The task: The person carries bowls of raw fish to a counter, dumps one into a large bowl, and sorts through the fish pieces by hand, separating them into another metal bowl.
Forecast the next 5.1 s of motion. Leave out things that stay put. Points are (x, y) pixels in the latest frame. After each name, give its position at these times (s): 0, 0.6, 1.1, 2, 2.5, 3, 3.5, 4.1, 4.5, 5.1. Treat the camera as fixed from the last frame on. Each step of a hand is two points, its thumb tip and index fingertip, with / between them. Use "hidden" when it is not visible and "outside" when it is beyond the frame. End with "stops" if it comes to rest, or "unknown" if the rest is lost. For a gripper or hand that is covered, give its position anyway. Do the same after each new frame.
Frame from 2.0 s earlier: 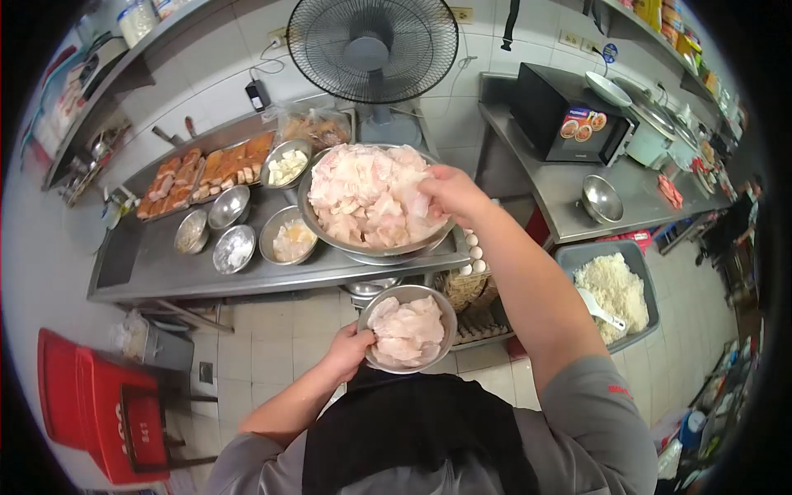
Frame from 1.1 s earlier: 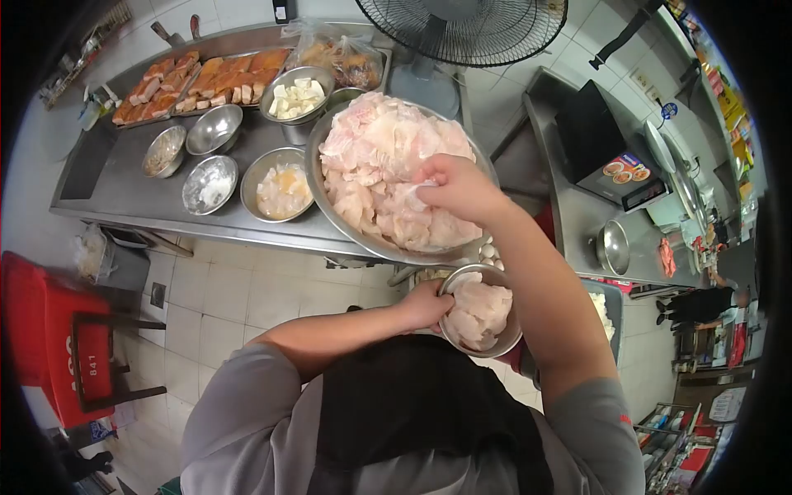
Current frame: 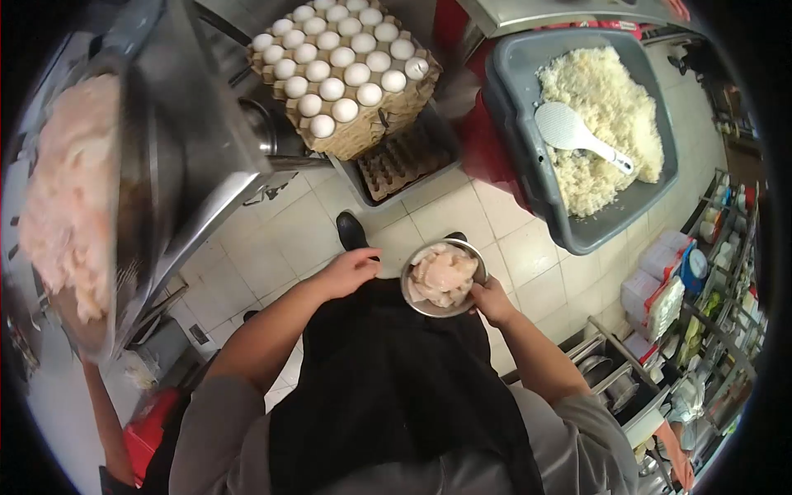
small steel bowl of raw fish: (443, 277) (444, 265) (458, 254) (453, 252) (498, 240) (472, 255) (299, 247) (39, 259) (95, 257) (99, 241)
small raw fish scrap: hidden hidden hidden (389, 160) (326, 331) hidden hidden hidden hidden hidden
long raw fish piece: hidden hidden hidden hidden hidden hidden (80, 270) (119, 303) (176, 340) (174, 322)
left hand: (375, 266)/(377, 253) (374, 163)/(372, 160) (371, 167)/(369, 168) (387, 155)/(389, 154) (306, 322)/(320, 301) unknown
right hand: (467, 284)/(461, 284) (458, 269)/(451, 267) (468, 256)/(463, 254) (471, 257)/(463, 255) (527, 262)/(512, 244) (503, 306)/(500, 275) (395, 337)/(382, 272) (19, 300)/(65, 266) (88, 292)/(141, 249) (111, 296)/(145, 233)

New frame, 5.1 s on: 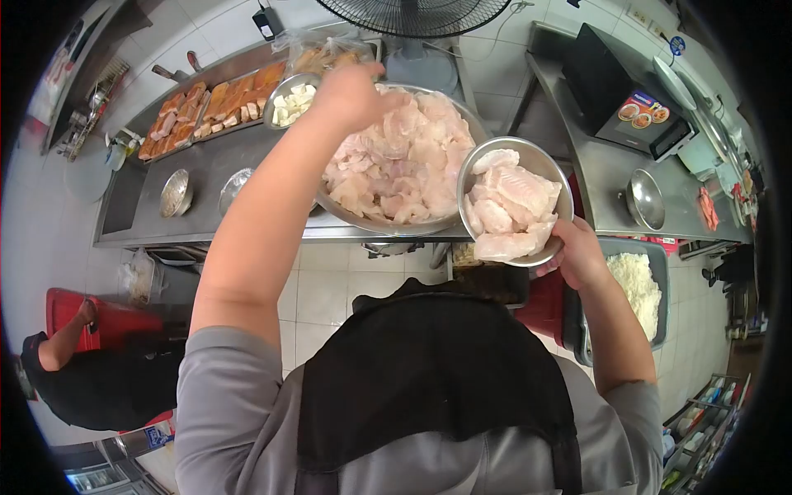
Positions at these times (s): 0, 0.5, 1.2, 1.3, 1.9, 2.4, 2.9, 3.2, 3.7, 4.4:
long raw fish piece: (505, 246) (504, 252) (503, 252) (502, 251) (501, 254) (502, 254) (501, 258) (501, 259) stops
thin raw fish slice: hidden hidden (398, 164) (393, 168) (399, 178) (392, 125) hidden hidden hidden hidden
left hand: (389, 83)/(380, 76) (381, 187)/(375, 186) (395, 142)/(402, 150) (393, 148)/(400, 154) (400, 168)/(403, 178) (386, 113)/(387, 122) (382, 194)/(383, 187) (383, 176)/(390, 171) (457, 149)/(453, 155) (416, 161)/(405, 168)

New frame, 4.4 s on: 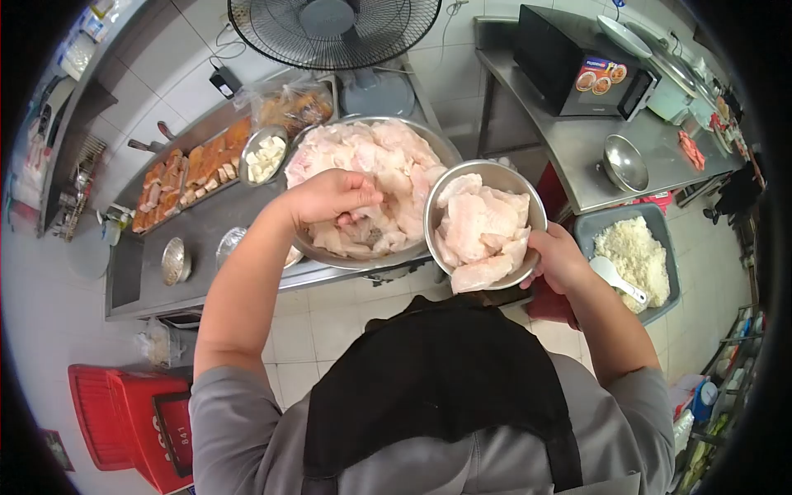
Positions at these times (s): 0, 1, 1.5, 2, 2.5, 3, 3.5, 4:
left hand: (380, 198)/(374, 205) (345, 241)/(353, 231) (345, 220)/(351, 211) (365, 205)/(359, 213) (359, 237)/(358, 224) (359, 249)/(364, 235) (361, 228)/(359, 236) (349, 250)/(350, 238)

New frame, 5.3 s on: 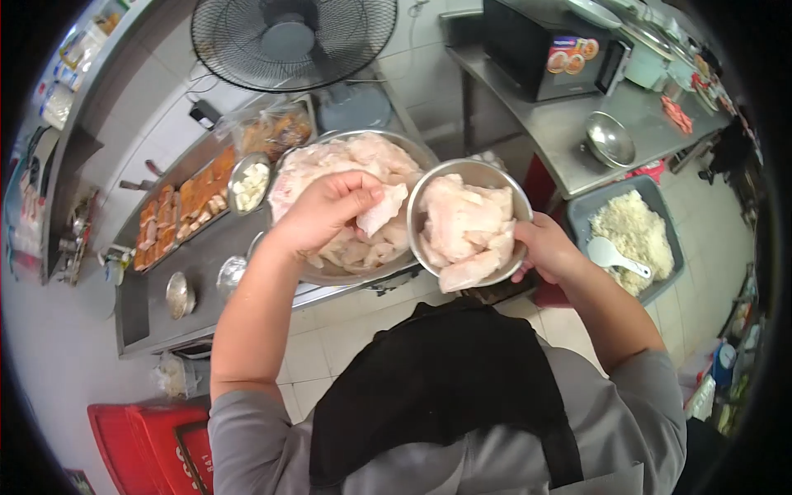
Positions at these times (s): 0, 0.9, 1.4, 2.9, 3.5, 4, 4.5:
small steel bowl of raw fish: (470, 224) (484, 231) (488, 222) (485, 216) (486, 214) (492, 211) (497, 212)
long raw fish piece: (469, 271) (483, 275) (486, 266) (484, 261) (484, 260) (487, 255) (491, 255)
left hand: (381, 194)/(385, 201) (427, 225)/(434, 185) (368, 257)/(368, 239) (380, 251)/(374, 245) (357, 238)/(369, 237) (394, 221)/(408, 195) (407, 237)/(424, 192)
right hand: (509, 226)/(499, 226) (523, 232)/(514, 235) (528, 228)/(518, 229) (524, 222)/(514, 225) (526, 220)/(514, 224) (531, 220)/(519, 223) (535, 222)/(522, 223)

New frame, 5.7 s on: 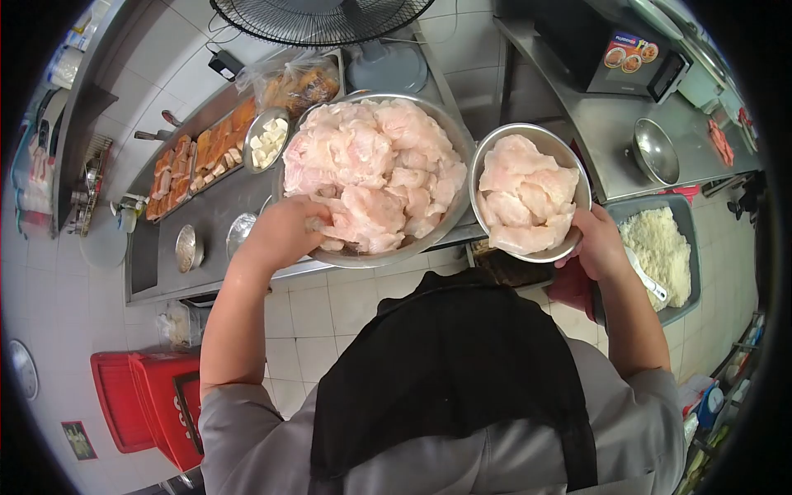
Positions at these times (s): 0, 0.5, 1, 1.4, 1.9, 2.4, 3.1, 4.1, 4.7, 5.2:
small steel bowl of raw fish: (530, 193) (537, 195) (549, 201) (541, 197) (536, 199) (544, 205) stops
long raw fish piece: (520, 239) (525, 242) (534, 246) (529, 244) (522, 246) (531, 252) stops
left hand: (320, 232)/(326, 216) (428, 193)/(434, 167) (421, 204)/(428, 178) (341, 185)/(355, 160) (370, 182)/(369, 171) (357, 149)/(355, 159) (425, 209)/(426, 194) (422, 207)/(427, 197) (421, 176)/(429, 178) (423, 211)/(423, 204)
right hand: (570, 211)/(555, 209) (577, 214)/(561, 213) (587, 221)/(573, 218) (580, 219)/(564, 214) (575, 220)/(560, 216) (584, 226)/(568, 220) (587, 227)/(572, 222) (586, 225)/(571, 222) stops

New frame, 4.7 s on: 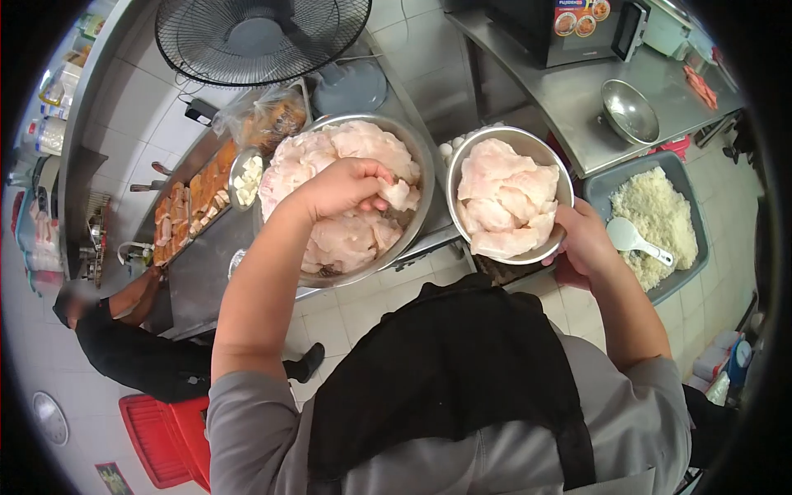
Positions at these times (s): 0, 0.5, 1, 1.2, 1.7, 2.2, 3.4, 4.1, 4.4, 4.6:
left hand: (379, 192)/(388, 192) (391, 224)/(392, 217) (389, 228)/(388, 218) (402, 217)/(393, 209) (379, 163)/(387, 137) (342, 127)/(335, 102) (372, 163)/(372, 148) (365, 178)/(368, 165) stops
right hand: (551, 207)/(538, 206) (548, 205)/(535, 206) (550, 205)/(537, 206) (549, 206)/(535, 205) (549, 207)/(535, 204) (556, 208)/(541, 202) (554, 206)/(538, 201) (560, 200)/(546, 196) (563, 198)/(548, 192) (564, 199)/(550, 191)

